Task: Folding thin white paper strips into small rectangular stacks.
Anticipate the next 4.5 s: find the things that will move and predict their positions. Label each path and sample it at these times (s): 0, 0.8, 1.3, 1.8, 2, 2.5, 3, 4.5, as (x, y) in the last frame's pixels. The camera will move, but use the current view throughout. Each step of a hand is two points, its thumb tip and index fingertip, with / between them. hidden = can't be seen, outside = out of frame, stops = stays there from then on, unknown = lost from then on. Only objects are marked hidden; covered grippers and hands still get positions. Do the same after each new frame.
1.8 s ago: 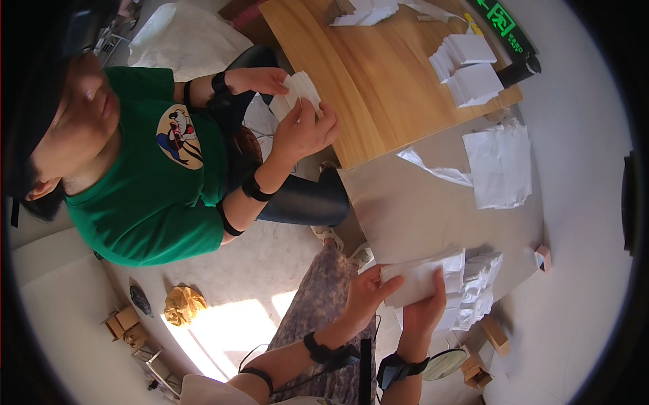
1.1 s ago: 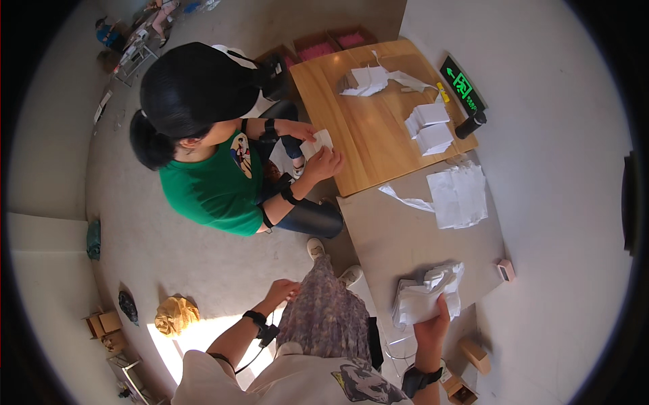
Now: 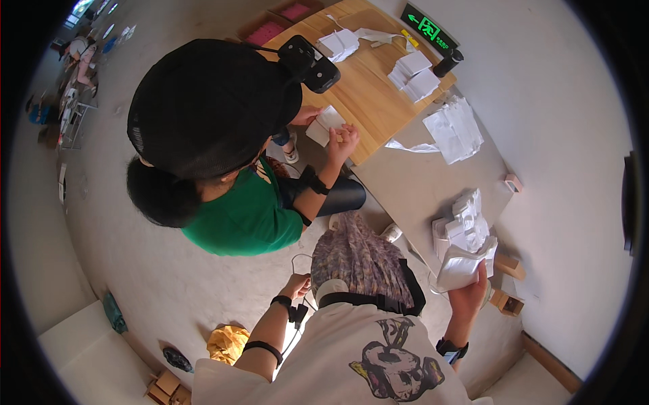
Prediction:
stack of thin folded white paper: (464, 266) (464, 265) (463, 274) (461, 278) (460, 278) (462, 281) hidden (460, 282)
left hand: (311, 274)/(305, 282) (301, 280)/(301, 286) (299, 274)/(297, 281) (299, 272)/(295, 279) (296, 274)/(298, 276) stops
right hand: (484, 262)/(473, 247) (482, 258)/(474, 242) (481, 271)/(475, 255) (479, 275)/(473, 260) (479, 274)/(473, 259) (480, 278)/(477, 263) unknown

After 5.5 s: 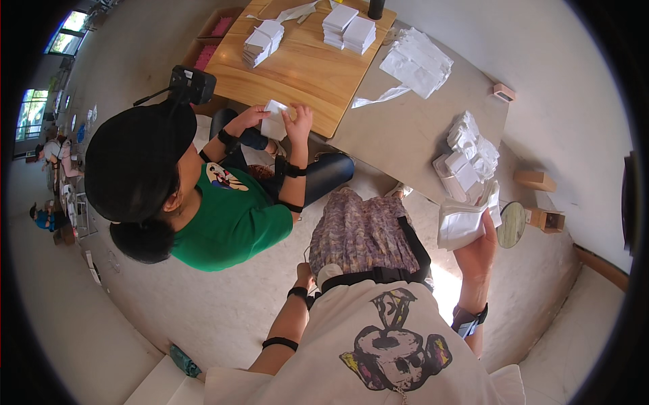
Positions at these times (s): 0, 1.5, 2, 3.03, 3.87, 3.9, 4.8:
stack of thin folded white paper: (465, 223) hidden (438, 205) (417, 201) (428, 175) (428, 174) (409, 180)
left hand: (313, 261)/(315, 263) (310, 264)/(311, 266) (335, 212)/(330, 216) (409, 195)/(396, 178) (382, 158)/(412, 175) (384, 156)/(409, 172) (395, 176)/(410, 178)

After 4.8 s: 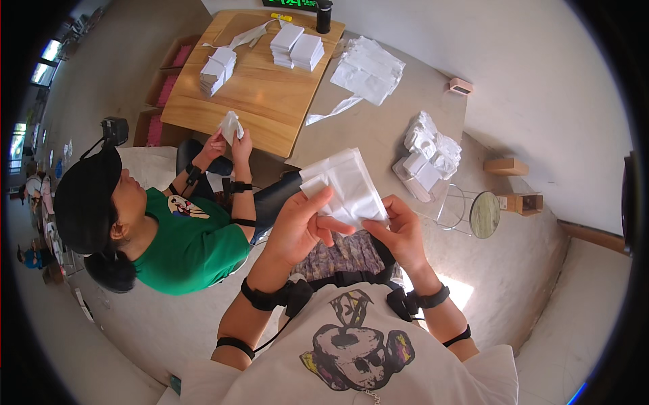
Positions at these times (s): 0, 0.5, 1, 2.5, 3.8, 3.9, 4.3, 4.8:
stack of thin folded white paper: (343, 189) (344, 213) (343, 227) (334, 224) (334, 244) (333, 249) (336, 251) (333, 216)
left hand: (323, 188)/(343, 187) (342, 238)/(343, 218) (334, 252)/(336, 219) (329, 243)/(325, 216) (331, 260)/(324, 235) (331, 263)/(325, 238) (332, 270)/(328, 246) (328, 232)/(323, 207)
right hand: (366, 224)/(371, 213) (390, 238)/(400, 201) (386, 249)/(383, 243) (378, 226)/(382, 214) (373, 264)/(376, 261) (372, 285)/(375, 282) (374, 254)/(372, 248) (377, 245)/(370, 239)

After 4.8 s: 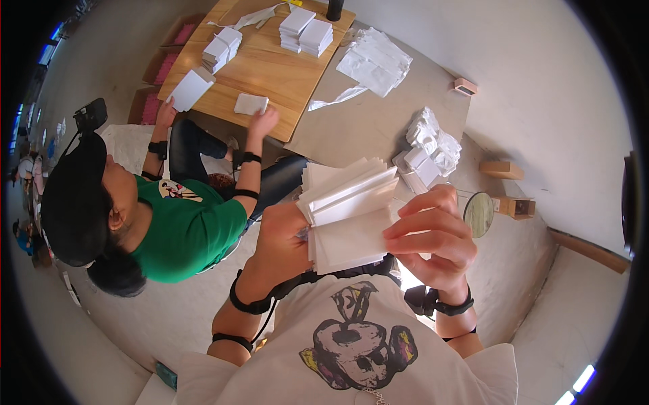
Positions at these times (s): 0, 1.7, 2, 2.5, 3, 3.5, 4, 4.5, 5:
stack of thin folded white paper: (349, 215) (351, 238) (346, 228) (347, 229) (344, 228) (338, 224) (340, 235) (340, 235) (340, 229)
left hand: (340, 231)/(338, 203) (338, 254)/(343, 231) (339, 243)/(339, 218) (338, 252)/(342, 230) (332, 247)/(334, 222) (333, 241)/(330, 214) (333, 256)/(336, 230) (335, 253)/(333, 229) (329, 244)/(329, 219)
right hand: (393, 248)/(391, 244) (387, 238)/(384, 228) (376, 264)/(379, 256) (372, 242)/(375, 231) (373, 258)/(378, 256) (369, 299)/(394, 290) (373, 242)/(373, 219) (379, 243)/(380, 232) (388, 246)/(390, 243)

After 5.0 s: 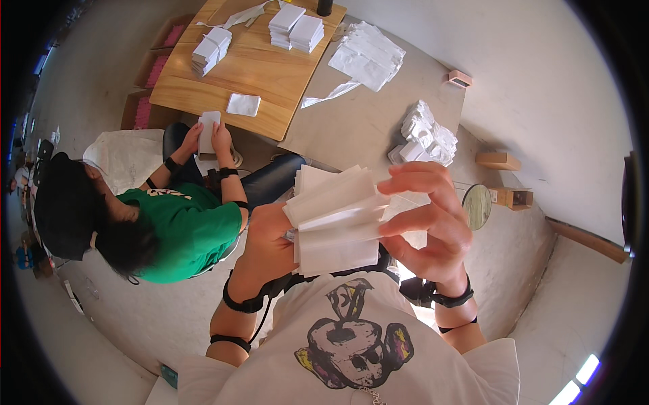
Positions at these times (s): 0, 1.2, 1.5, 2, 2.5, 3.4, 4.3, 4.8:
stack of thin folded white paper: (337, 219) (339, 227) (341, 234) (343, 233) (347, 239) (344, 235) (346, 232) (333, 223)
left hand: (327, 235)/(325, 210) (331, 248)/(335, 223) (332, 255)/(339, 229) (336, 258)/(342, 229) (341, 263)/(347, 233) (338, 259)/(344, 227) (344, 258)/(348, 228) (339, 247)/(348, 221)
right hand: (385, 234)/(386, 229) (369, 250)/(379, 210) (376, 240)/(376, 232) (368, 259)/(377, 220) (368, 252)/(365, 224) (357, 238)/(355, 212) (371, 257)/(378, 242) (391, 255)/(398, 215)

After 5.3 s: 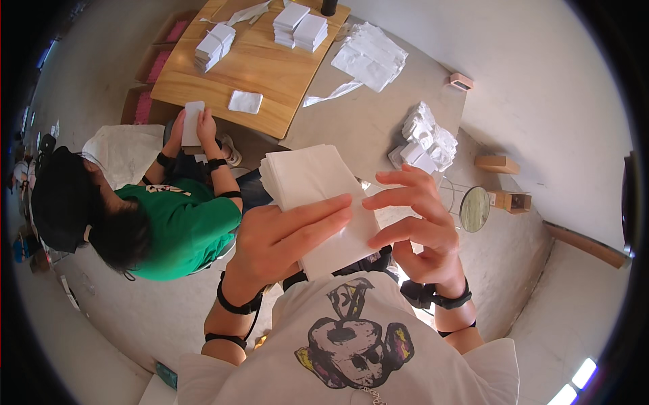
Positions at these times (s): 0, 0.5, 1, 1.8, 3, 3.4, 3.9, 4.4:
stack of thin folded white paper: (322, 202) (314, 199) (318, 189) (358, 167) (303, 140) (310, 134) (324, 132) (328, 133)
left hand: (334, 238)/(340, 216) (298, 202)/(308, 186) (316, 193)/(322, 188) (345, 149)/(357, 132) (288, 131)/(286, 124) (290, 125)/(292, 121) (306, 122)/(307, 119) (315, 130)/(311, 126)
right hand: (408, 239)/(384, 244) (352, 237)/(354, 158) (340, 216)/(333, 188) (377, 173)/(364, 169) (318, 146)/(318, 139) (325, 141)/(325, 135) (340, 136)/(338, 133) (342, 136)/(341, 132)

